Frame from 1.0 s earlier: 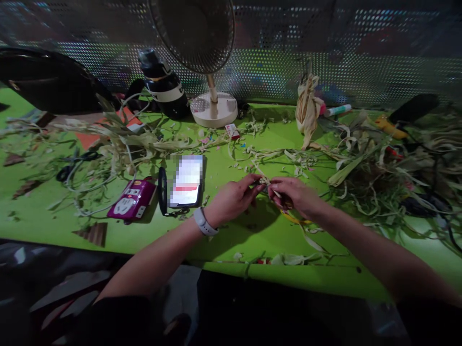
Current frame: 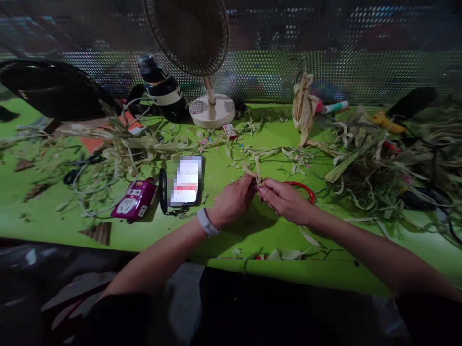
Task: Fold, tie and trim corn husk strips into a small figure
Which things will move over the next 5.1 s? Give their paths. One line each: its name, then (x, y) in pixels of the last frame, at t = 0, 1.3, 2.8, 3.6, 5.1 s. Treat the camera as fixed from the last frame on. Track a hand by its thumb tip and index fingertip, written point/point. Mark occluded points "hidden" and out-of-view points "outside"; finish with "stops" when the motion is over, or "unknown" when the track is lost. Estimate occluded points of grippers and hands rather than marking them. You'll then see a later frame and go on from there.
left hand: (253, 186)/(257, 183) (261, 198)/(260, 180) (258, 193)/(260, 181) (257, 194)/(255, 177) (256, 184)/(261, 175)
right hand: (258, 189)/(265, 199) (269, 202)/(266, 206) (250, 201)/(257, 210) (252, 207)/(262, 221) (264, 188)/(260, 188)

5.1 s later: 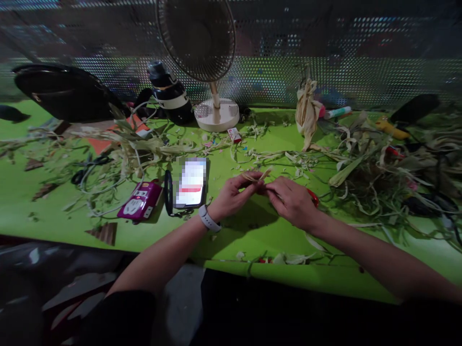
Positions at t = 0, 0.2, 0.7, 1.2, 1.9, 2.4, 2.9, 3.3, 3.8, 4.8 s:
small folded corn husk strips: (261, 181) (271, 190) (271, 193) (269, 189) (266, 185) (268, 187) (265, 191) (265, 199) (263, 180) (262, 185)
left hand: (261, 187)/(266, 179) (263, 196)/(271, 190) (264, 203)/(278, 197) (266, 199)/(269, 184) (262, 191)/(266, 185) (264, 196)/(268, 187) (267, 201)/(271, 190) (259, 202)/(269, 195) (258, 181)/(265, 181) (266, 193)/(264, 190)
right hand: (269, 191)/(265, 191) (276, 177)/(269, 185) (272, 178)/(265, 184) (277, 177)/(267, 180) (268, 188)/(277, 197) (270, 193)/(280, 204) (265, 198)/(274, 210) (265, 203)/(275, 215) (283, 167)/(280, 179) (271, 187)/(276, 196)

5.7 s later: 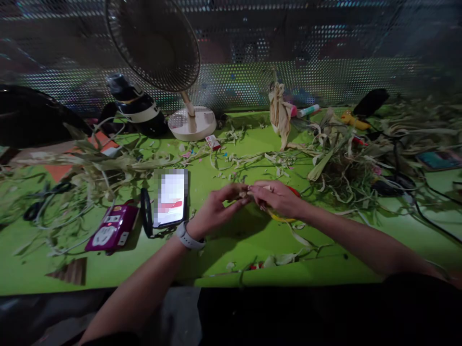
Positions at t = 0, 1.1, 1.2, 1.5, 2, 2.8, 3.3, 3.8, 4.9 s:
small folded corn husk strips: (246, 191) (246, 194) (245, 194) (246, 192) (243, 192) (241, 190) (236, 185) (234, 182) (244, 189)
left hand: (246, 202)/(248, 188) (246, 199)/(246, 197) (245, 198)/(246, 196) (247, 196)/(253, 188) (242, 191)/(250, 188) (245, 195)/(245, 186) (241, 189)/(241, 179) (238, 186)/(240, 175) (243, 192)/(242, 168)
right hand: (249, 190)/(257, 205) (253, 189)/(263, 204) (252, 190)/(264, 204) (256, 188)/(262, 202) (245, 200)/(239, 199) (245, 195)/(246, 193) (236, 210)/(244, 213) (239, 205)/(248, 211) (248, 194)/(254, 194)

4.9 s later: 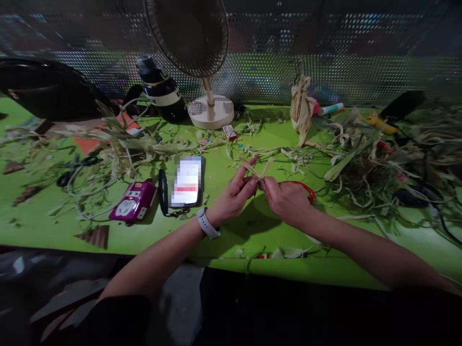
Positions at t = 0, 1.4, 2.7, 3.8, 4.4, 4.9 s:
small folded corn husk strips: (259, 180) (256, 183) (245, 171) (259, 179) stops
left hand: (260, 181)/(260, 158) (259, 184)/(264, 184) (251, 170)/(248, 163) (256, 182)/(257, 178) (261, 183)/(262, 179) (263, 186)/(262, 176)
right hand: (262, 185)/(267, 186) (269, 191)/(260, 192) (260, 191)/(255, 183) (263, 184)/(262, 183) (266, 183)/(261, 186) (265, 177)/(261, 188)

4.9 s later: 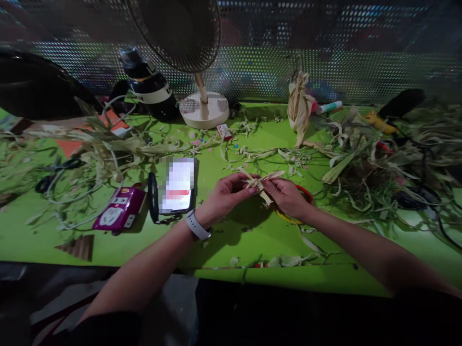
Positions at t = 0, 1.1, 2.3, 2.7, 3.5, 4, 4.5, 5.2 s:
left hand: (260, 192)/(258, 180) (254, 193)/(259, 193) (255, 184)/(257, 174) (256, 186)/(258, 174) (254, 184)/(250, 175) (256, 184)/(251, 179) (265, 197)/(267, 192) (261, 192)/(260, 183)
right hand: (261, 182)/(258, 193) (262, 191)/(258, 191) (260, 185)/(261, 186) (262, 185)/(262, 185) (259, 184)/(260, 187) (263, 194)/(256, 193) (267, 203)/(257, 208) (263, 198)/(258, 199)

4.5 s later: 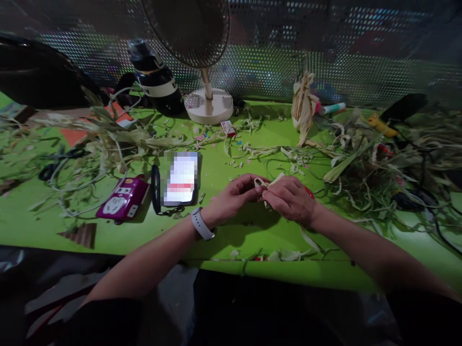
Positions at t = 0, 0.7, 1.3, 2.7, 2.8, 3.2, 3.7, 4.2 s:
small folded corn husk strips: (265, 185) (260, 179) (260, 178) (259, 177) (259, 177) (258, 177) (259, 178) (251, 170)
left hand: (268, 191)/(269, 187) (264, 186)/(263, 178) (262, 187)/(261, 174) (263, 191)/(262, 174) (262, 190)/(262, 174) (262, 184)/(261, 176) (262, 185)/(264, 178) (250, 172)/(251, 166)
right hand: (269, 198)/(260, 202) (266, 193)/(261, 193) (266, 182)/(266, 182) (262, 180)/(266, 183) (263, 179)/(266, 183) (263, 181)/(265, 184) (264, 179)/(268, 182) (267, 184)/(266, 173)

